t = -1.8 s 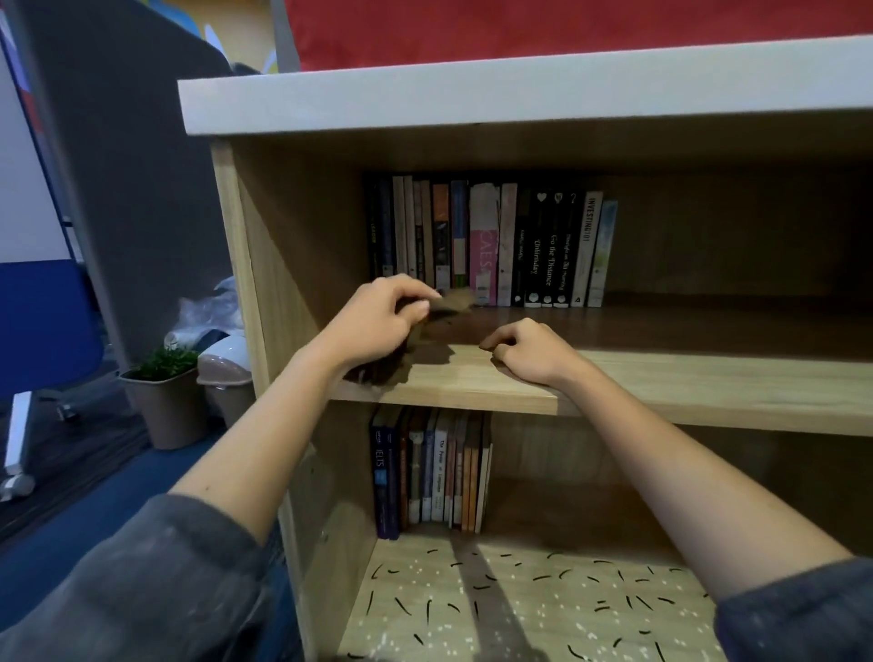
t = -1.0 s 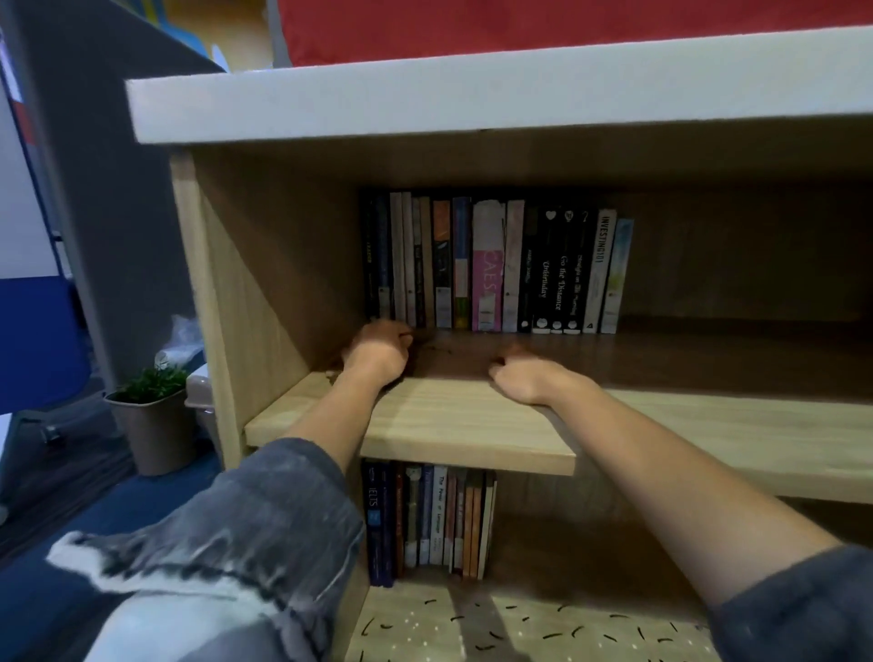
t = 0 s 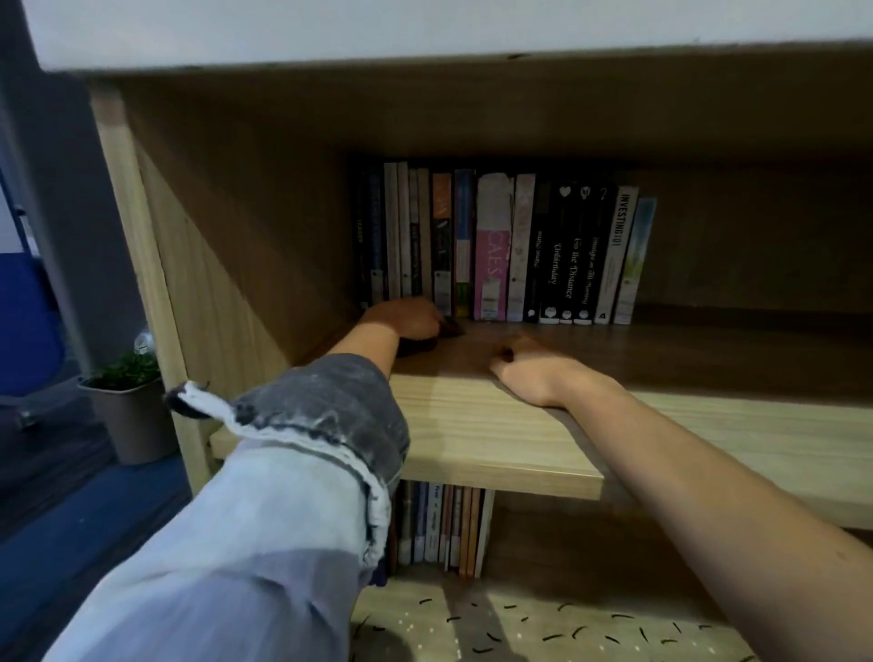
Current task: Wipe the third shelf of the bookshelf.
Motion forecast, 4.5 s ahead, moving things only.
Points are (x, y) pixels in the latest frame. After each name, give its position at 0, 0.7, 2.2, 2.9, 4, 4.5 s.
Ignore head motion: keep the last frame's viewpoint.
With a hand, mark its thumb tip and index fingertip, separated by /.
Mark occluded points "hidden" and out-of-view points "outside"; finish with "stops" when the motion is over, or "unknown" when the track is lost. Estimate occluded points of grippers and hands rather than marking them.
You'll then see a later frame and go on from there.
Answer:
brown cleaning cloth: (424, 334) (486, 416) (360, 411) (395, 438) (345, 406) (442, 443)
left hand: (435, 333)/(444, 326) (478, 405)/(504, 401) (423, 387)/(441, 380) (414, 362)/(440, 355) (399, 381)/(386, 376) (358, 369)/(383, 370)
right hand: (484, 357)/(495, 350) (527, 357)/(521, 362) (534, 390)/(519, 402) (536, 389)/(516, 402) (537, 372)/(512, 377) (431, 386)/(424, 354)

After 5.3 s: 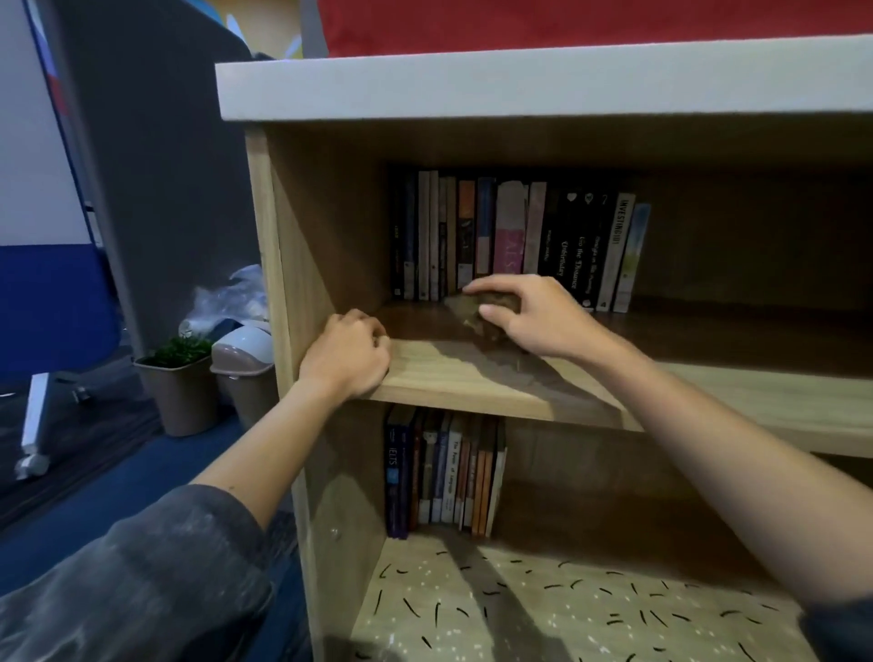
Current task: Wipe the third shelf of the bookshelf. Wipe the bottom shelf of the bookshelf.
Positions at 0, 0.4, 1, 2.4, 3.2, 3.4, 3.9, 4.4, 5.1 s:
brown cleaning cloth: (482, 315) (431, 322) (416, 395) (670, 405) (795, 433) outside (734, 595) outside outside
left hand: (383, 330)/(385, 331) (344, 315)/(359, 286) (348, 343)/(372, 332) (536, 387)/(546, 355) (717, 380)/(739, 358) (713, 414)/(723, 393) (629, 587)/(644, 570) outside outside
right hand: (477, 301)/(460, 282) (404, 318)/(411, 315) (443, 388)/(398, 394) (692, 423)/(665, 391) (828, 431)/(793, 419) outside (761, 592)/(751, 566) outside outside

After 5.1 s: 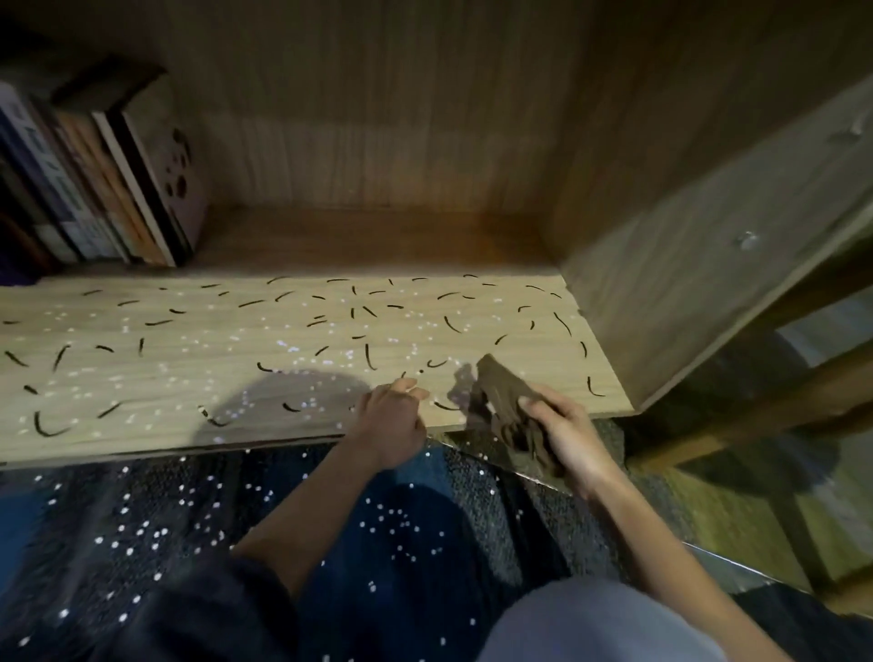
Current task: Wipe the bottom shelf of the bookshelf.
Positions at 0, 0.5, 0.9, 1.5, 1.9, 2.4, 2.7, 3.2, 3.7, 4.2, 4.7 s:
brown cleaning cloth: (511, 410) (506, 408) (514, 364) (435, 434) (424, 445) (443, 433) (438, 432) (448, 339) (425, 344) (408, 377) (405, 408)
left hand: (424, 418)/(429, 394) (431, 408)/(430, 371) (416, 411)/(410, 380) (371, 450)/(376, 403) (362, 450)/(369, 399) (369, 456)/(375, 403) (379, 449)/(384, 399) (411, 415)/(380, 359) (406, 434)/(384, 361) (368, 456)/(348, 383) (365, 439)/(357, 383)
right hand: (517, 401)/(506, 384) (536, 422)/(524, 393) (531, 375)/(521, 353) (459, 431)/(435, 405) (451, 437)/(427, 413) (474, 445)/(454, 417) (472, 449)/(456, 414) (474, 343)/(452, 316) (449, 345)/(423, 325) (429, 385)/(402, 358) (420, 434)/(396, 419)

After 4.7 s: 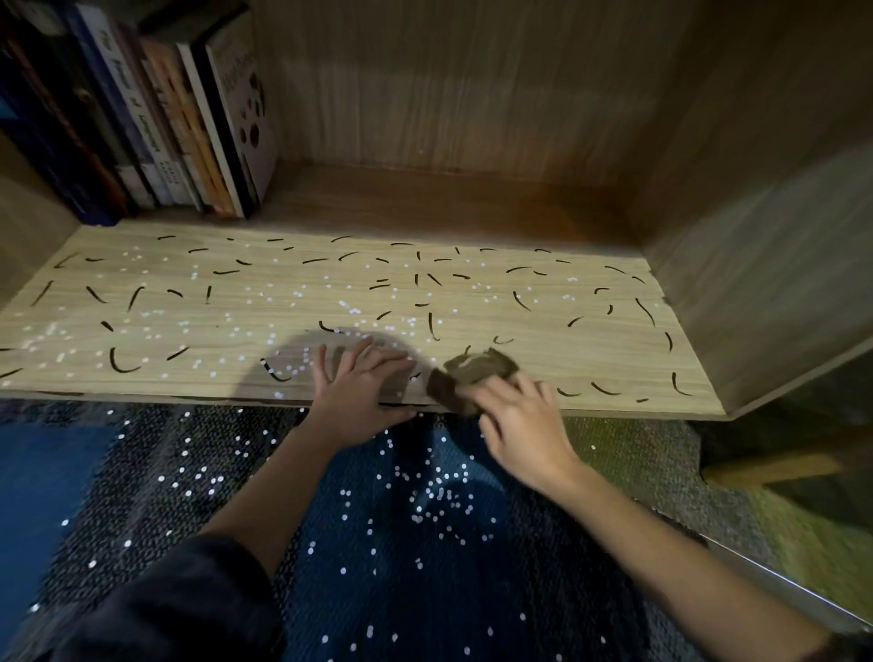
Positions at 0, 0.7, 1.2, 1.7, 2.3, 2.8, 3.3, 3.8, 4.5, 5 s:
brown cleaning cloth: (468, 381) (541, 408) (618, 309) (576, 294) (597, 265) (574, 357) (530, 360) (510, 383) (550, 358) (554, 272)
left hand: (422, 408)/(417, 349) (487, 397)/(496, 340) (533, 351)/(507, 292) (550, 356)/(514, 303) (551, 363)/(517, 316) (496, 333)/(511, 307) (442, 400)/(445, 364) (447, 382)/(444, 352) (473, 378)/(474, 349) (500, 320)/(483, 270)
right hand: (483, 410)/(457, 391) (568, 431)/(549, 395) (649, 321)/(629, 283) (610, 302)/(581, 267) (608, 275)/(587, 258) (603, 358)/(566, 342) (563, 381)/(535, 340) (527, 406)/(500, 378) (582, 386)/(562, 343) (582, 277)/(576, 250)

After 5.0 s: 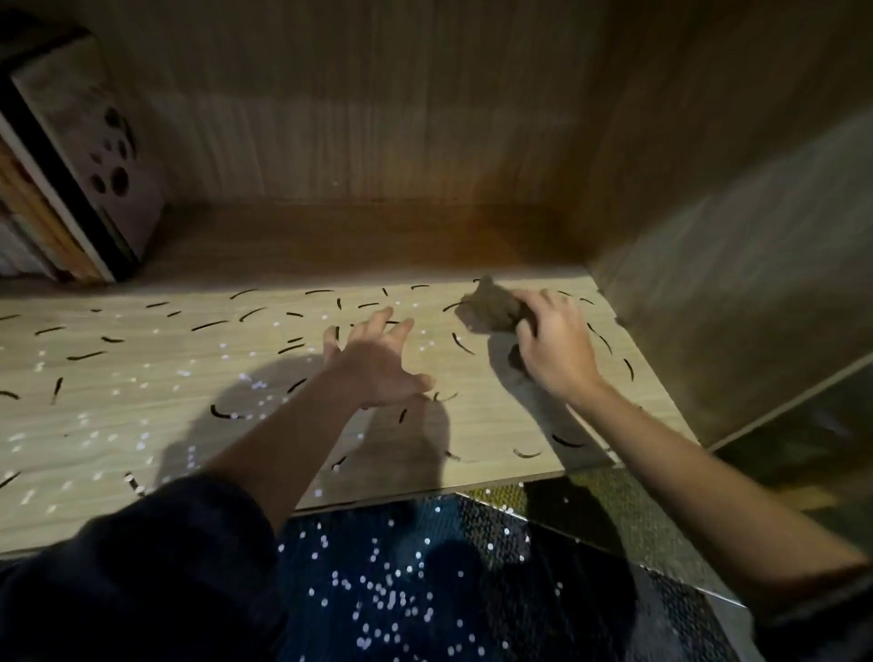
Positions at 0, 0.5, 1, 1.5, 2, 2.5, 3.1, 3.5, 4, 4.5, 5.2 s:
brown cleaning cloth: (492, 310) (432, 310) (381, 391) (385, 452) (379, 485) (359, 403) (358, 371) (316, 321) (300, 330) (313, 453) (290, 518)
left hand: (437, 375)/(413, 315) (418, 376)/(380, 320) (369, 456)/(340, 366) (320, 515)/(301, 447) (312, 548)/(313, 473) (280, 489)/(282, 457) (392, 371)/(360, 329) (306, 338)/(311, 298) (267, 328)/(310, 300) (279, 458)/(337, 437) (233, 524)/(304, 461)
right hand: (523, 313)/(513, 283) (462, 299)/(439, 283) (417, 411)/(377, 399) (417, 488)/(372, 449) (426, 520)/(390, 473) (385, 430)/(378, 383) (442, 358)/(425, 344) (413, 369)/(395, 349) (410, 372)/(396, 350) (390, 443)/(363, 409) (391, 498)/(367, 456)

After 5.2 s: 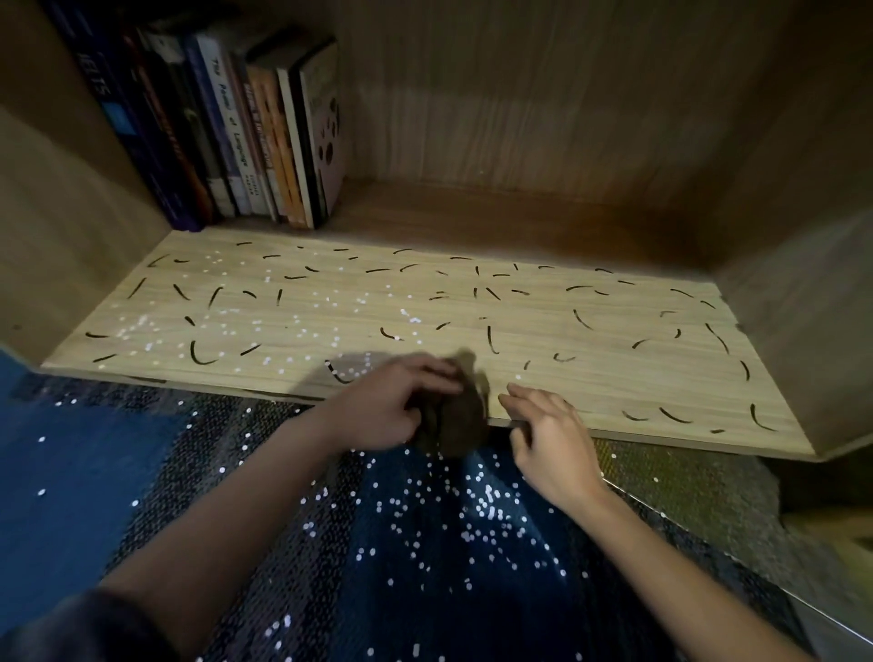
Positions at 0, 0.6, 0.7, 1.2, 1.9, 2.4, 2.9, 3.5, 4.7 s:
brown cleaning cloth: (449, 412) (516, 394) (510, 438) (491, 448) (390, 431) (416, 406) (424, 379) (408, 397) (357, 348)
left hand: (411, 405)/(462, 374) (495, 388)/(532, 363) (486, 419)/(527, 418) (456, 422)/(507, 422) (345, 412)/(403, 401) (377, 409)/(416, 380) (395, 384)/(398, 356) (368, 394)/(353, 338) (316, 404)/(323, 323)
right hand: (515, 425)/(498, 390) (552, 405)/(554, 368) (554, 406)/(556, 371) (559, 397)/(551, 370) (456, 396)/(438, 364) (476, 385)/(454, 362) (420, 384)/(427, 342) (426, 408)/(395, 377) (373, 367)/(343, 336)

